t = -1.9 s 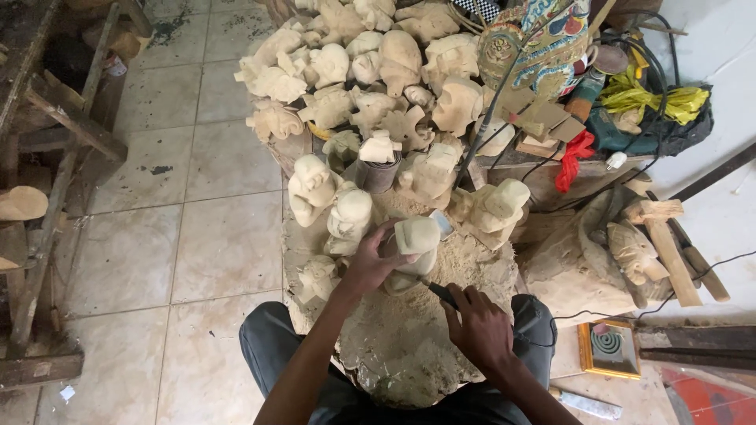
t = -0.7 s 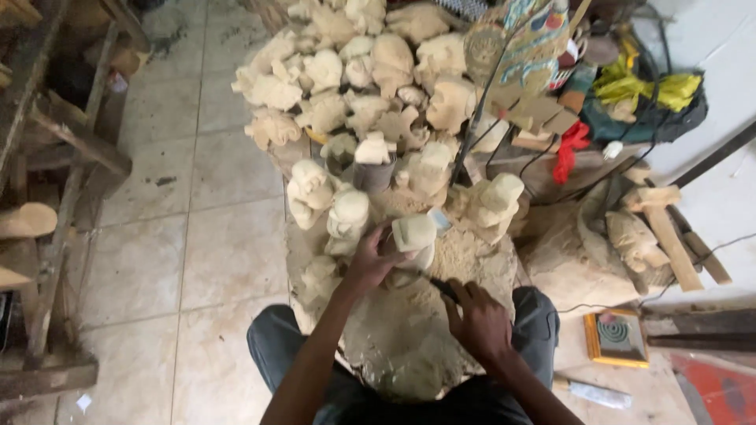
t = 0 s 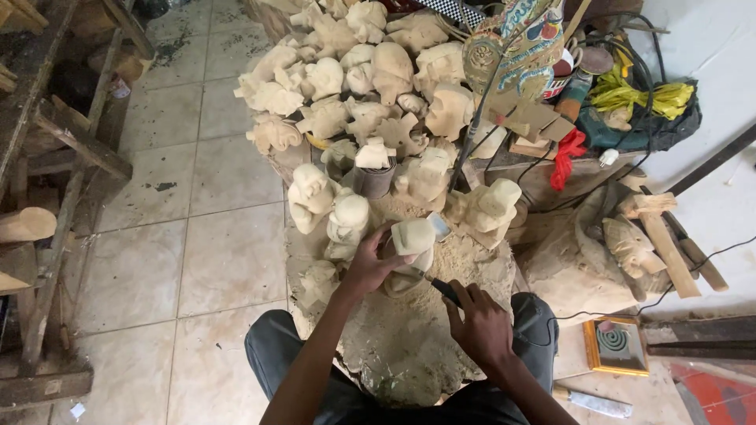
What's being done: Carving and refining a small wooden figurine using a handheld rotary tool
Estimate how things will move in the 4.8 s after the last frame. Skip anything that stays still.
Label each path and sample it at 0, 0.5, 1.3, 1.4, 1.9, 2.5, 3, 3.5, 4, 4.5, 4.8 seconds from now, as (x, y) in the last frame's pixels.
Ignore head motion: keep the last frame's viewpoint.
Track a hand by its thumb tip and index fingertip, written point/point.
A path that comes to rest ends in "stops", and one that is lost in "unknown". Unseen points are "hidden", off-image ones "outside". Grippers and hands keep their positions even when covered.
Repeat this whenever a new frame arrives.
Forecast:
black corded rotary tool: (445, 289) (443, 284) (442, 281) (443, 282) (441, 286) (444, 281) (449, 277) (457, 269) (453, 270) stops
right hand: (445, 298)/(451, 283) (444, 292)/(447, 278) (444, 290)/(447, 275) (445, 290)/(448, 276) (443, 296)/(445, 280) (446, 291)/(450, 276) (451, 286)/(454, 270) (456, 276)/(461, 263) (452, 279)/(458, 264) stops

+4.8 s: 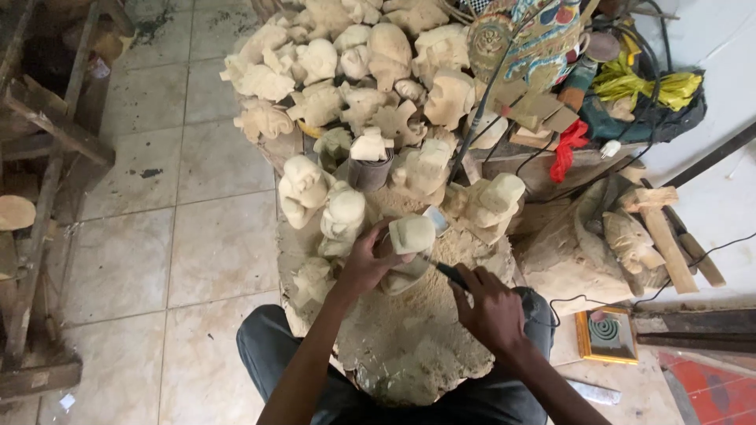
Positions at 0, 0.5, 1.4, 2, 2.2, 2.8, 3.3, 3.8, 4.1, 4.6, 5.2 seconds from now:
black corded rotary tool: (451, 273) (450, 271) (446, 275) (444, 277) (447, 274) (437, 287) (440, 285) stops
right hand: (452, 283)/(457, 267) (449, 281)/(455, 266) (446, 285)/(450, 272) (444, 286)/(450, 271) (449, 283)/(454, 267) (440, 296)/(445, 282) (441, 294)/(446, 278) (445, 291)/(450, 276) stops

